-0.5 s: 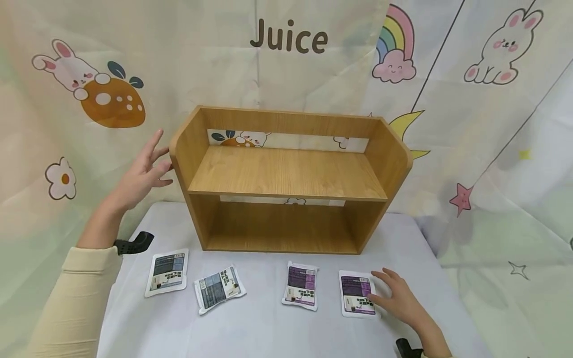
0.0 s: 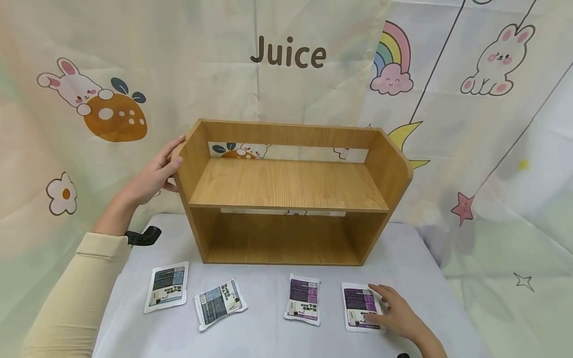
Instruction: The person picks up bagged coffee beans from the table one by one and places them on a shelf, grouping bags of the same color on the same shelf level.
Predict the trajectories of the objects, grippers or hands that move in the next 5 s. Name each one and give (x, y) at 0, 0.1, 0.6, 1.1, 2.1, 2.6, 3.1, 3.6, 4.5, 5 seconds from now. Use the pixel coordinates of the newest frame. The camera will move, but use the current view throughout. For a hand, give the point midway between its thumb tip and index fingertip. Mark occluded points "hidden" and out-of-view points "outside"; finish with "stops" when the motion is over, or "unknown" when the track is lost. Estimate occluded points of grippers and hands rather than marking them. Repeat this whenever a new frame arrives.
purple and white coffee bag: (362, 306) (362, 306) (360, 302) (357, 301) (352, 248) (315, 192) (279, 169) (255, 160) (242, 172) (240, 176)
right hand: (368, 303) (368, 304) (363, 305) (357, 302) (351, 248) (313, 190) (277, 166) (252, 156) (240, 168) (238, 172)

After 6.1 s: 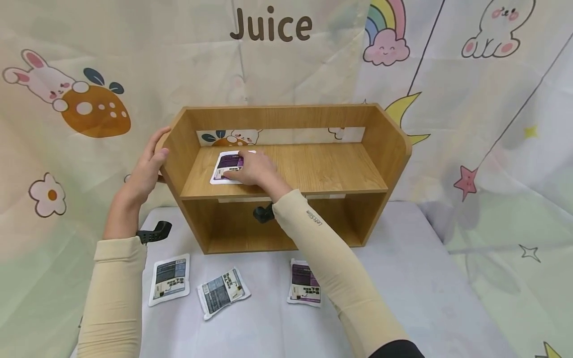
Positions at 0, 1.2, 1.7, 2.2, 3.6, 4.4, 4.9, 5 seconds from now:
purple and white coffee bag: (304, 282) (304, 282) (304, 282) (304, 282) (303, 280) (301, 279) (302, 273) (304, 268)
right hand: (232, 163) (266, 201) (302, 236) (323, 262) (303, 275) (296, 279) (295, 268) (298, 264)

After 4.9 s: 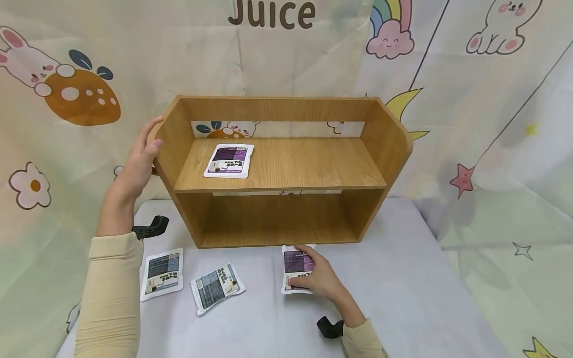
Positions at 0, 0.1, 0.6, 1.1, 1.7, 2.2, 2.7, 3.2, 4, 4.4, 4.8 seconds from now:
purple and white coffee bag: (299, 270) (302, 265) (314, 237) (325, 188) (325, 148) (320, 138) (323, 148) (326, 154) stops
right hand: (292, 265) (295, 261) (305, 234) (318, 182) (318, 140) (315, 132) (317, 141) (320, 148) stops

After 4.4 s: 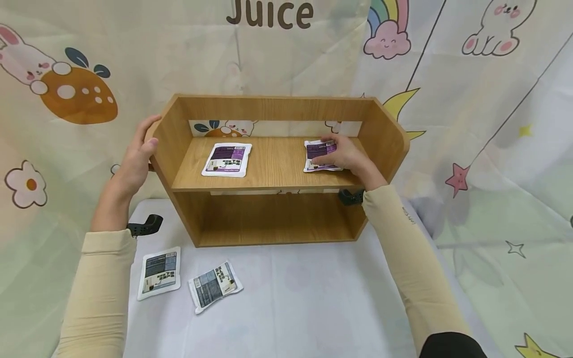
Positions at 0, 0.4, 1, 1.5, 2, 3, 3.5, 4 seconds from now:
left hand: (158, 126) (159, 126) (158, 126) (159, 126) (158, 126) (157, 127) (156, 129) (158, 180)
right hand: (318, 149) (318, 149) (323, 143) (336, 119) (383, 102) (404, 123) (399, 130) (400, 129)

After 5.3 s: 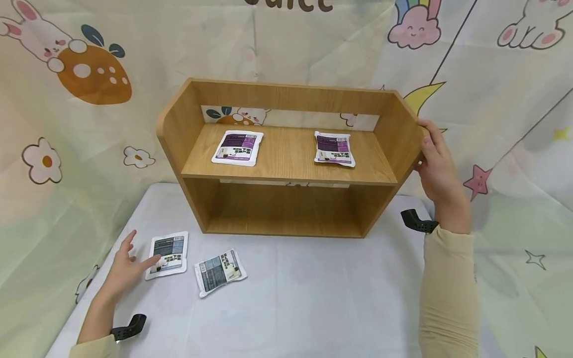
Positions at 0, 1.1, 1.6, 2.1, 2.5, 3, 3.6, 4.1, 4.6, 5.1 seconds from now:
gray and white coffee bag: (167, 255) (163, 253) (173, 253) (204, 246) (227, 235) (243, 220) (245, 211) (244, 209) stops
left hand: (146, 245) (167, 249) (179, 249) (210, 241) (233, 230) (248, 215) (250, 205) (250, 204) (248, 205) (245, 207)

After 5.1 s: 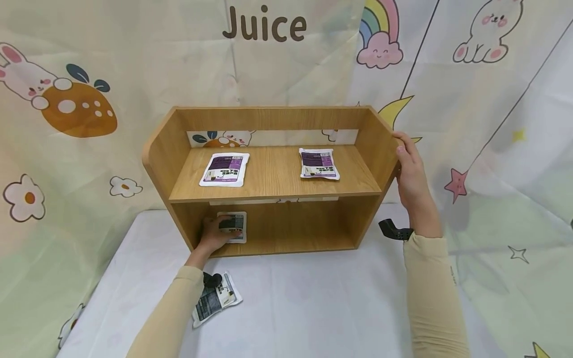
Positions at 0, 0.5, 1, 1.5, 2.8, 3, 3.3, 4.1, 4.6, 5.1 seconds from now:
gray and white coffee bag: (216, 298) (216, 298) (216, 298) (216, 298) (218, 294) (222, 292) (227, 288) (228, 288) (230, 277) (243, 275)
left hand: (236, 226) (234, 226) (233, 231) (223, 257) (226, 283) (230, 280) (239, 275) (225, 289) (212, 273) (242, 269)

